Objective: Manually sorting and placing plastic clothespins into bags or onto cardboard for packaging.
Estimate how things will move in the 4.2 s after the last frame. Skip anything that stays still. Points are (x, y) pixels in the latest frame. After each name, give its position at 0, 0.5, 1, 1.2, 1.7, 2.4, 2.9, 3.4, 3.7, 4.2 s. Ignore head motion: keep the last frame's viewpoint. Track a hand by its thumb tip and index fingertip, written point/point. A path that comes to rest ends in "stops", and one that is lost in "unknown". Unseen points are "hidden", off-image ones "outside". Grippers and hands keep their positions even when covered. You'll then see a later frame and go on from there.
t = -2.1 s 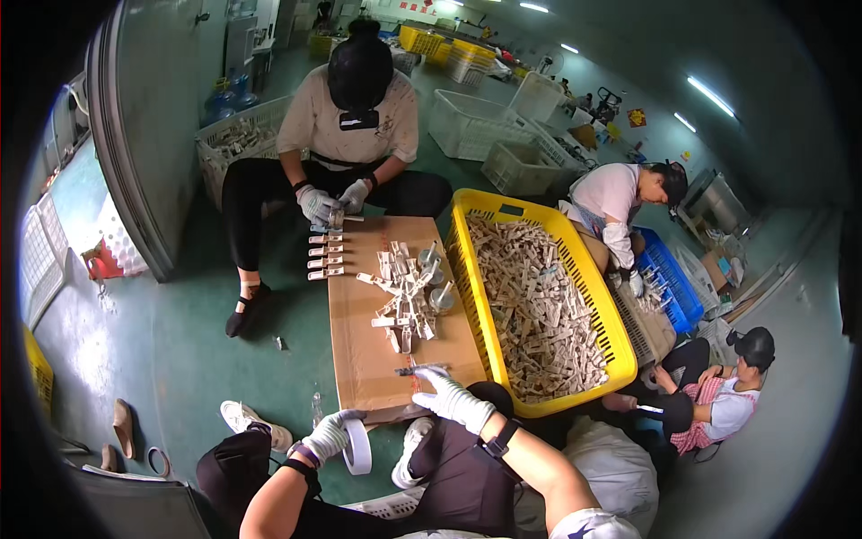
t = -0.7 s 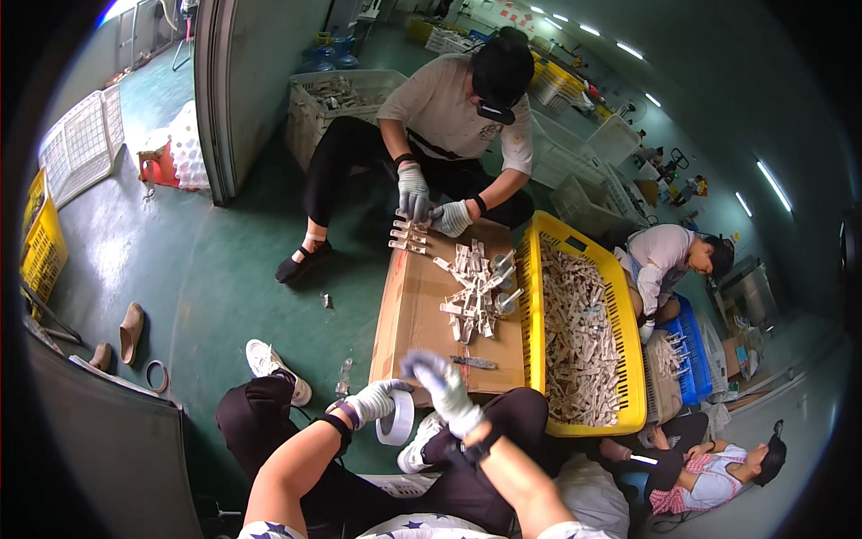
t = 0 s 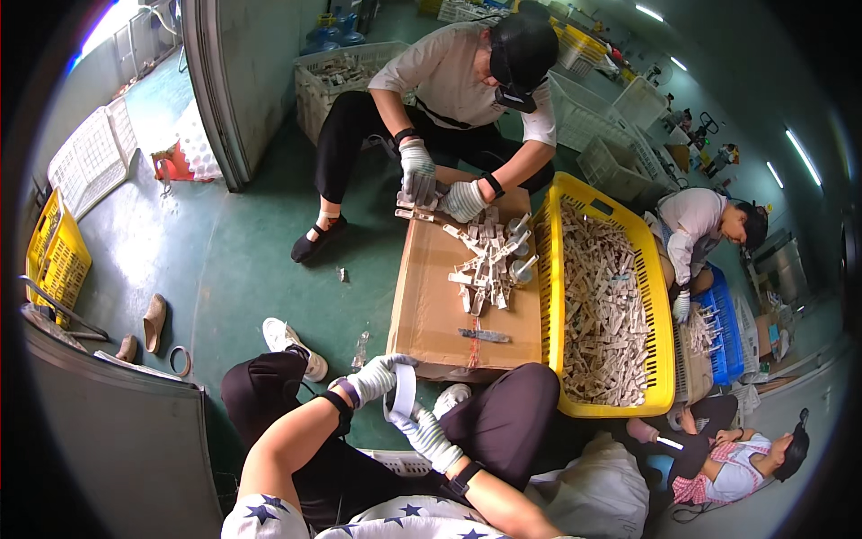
right hand: (393, 418)/(392, 408) (397, 416)/(395, 403) (400, 413)/(394, 402) (397, 414)/(392, 405) (396, 414)/(394, 405) (394, 412)/(392, 408) (392, 413)/(388, 406) (395, 409)/(385, 404) (448, 384)/(446, 369) (486, 344)/(486, 332)

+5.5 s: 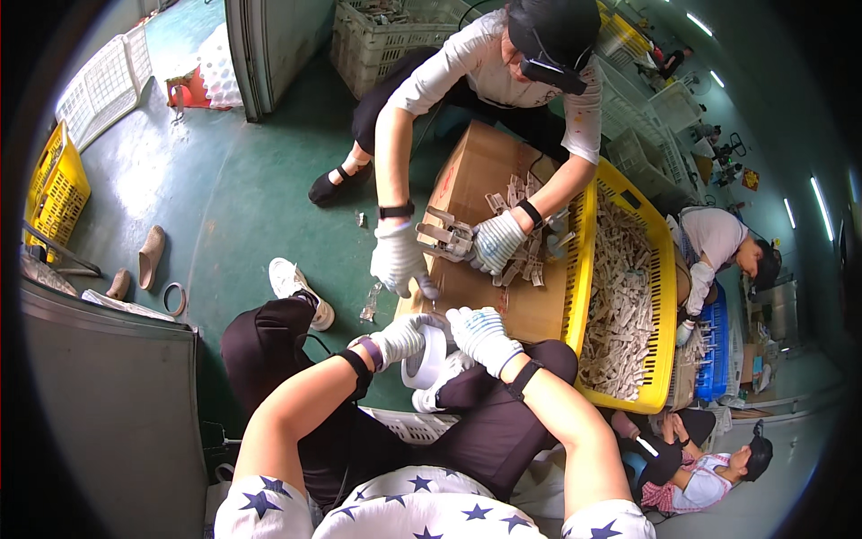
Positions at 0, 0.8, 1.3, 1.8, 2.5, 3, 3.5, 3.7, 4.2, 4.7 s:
white tape roll: (424, 356) (435, 353) (444, 335) (471, 261) (529, 251) (531, 247) (478, 288) (445, 349) (424, 362) (420, 358)
gray utility knife: (444, 321) (513, 299) stops
left hand: (420, 346)/(445, 330) (439, 341)/(455, 324) (432, 295)/(441, 284) (475, 224)/(485, 180) (470, 132)/(434, 115) (456, 133)/(436, 127) (471, 150)/(444, 124) (429, 240)/(408, 218) (436, 315)/(419, 288) (415, 355)/(435, 333)
right hand: (457, 326)/(457, 322) (502, 315)/(514, 294) (442, 354)/(426, 332) (478, 301)/(455, 276) (529, 289)/(512, 250) (536, 280)/(508, 249) (476, 317)/(449, 307) (443, 348)/(424, 350) (425, 360)/(411, 363) (424, 354)/(411, 353)

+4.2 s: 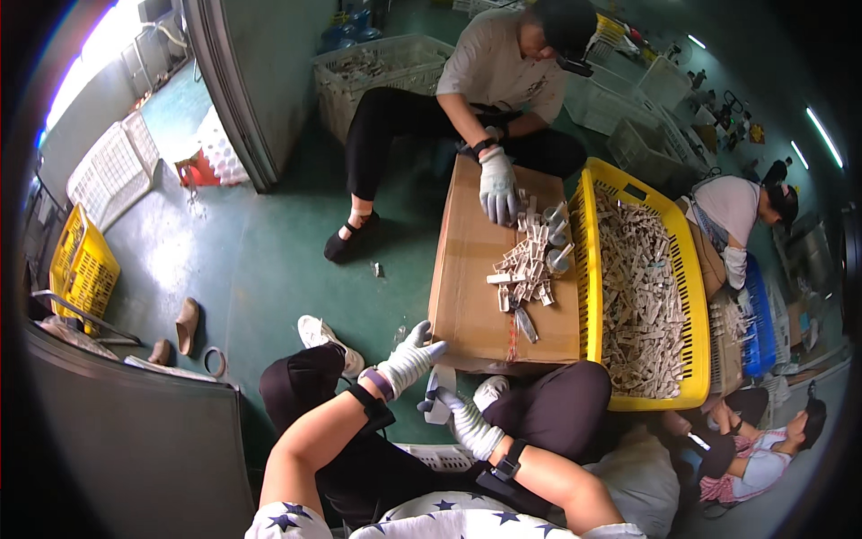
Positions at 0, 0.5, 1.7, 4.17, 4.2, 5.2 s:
left hand: (446, 347)/(430, 325) (434, 387)/(450, 364) (444, 380)/(455, 363) stops
right hand: (441, 391)/(430, 395) (442, 386)/(431, 386) (430, 406)/(425, 399) stops

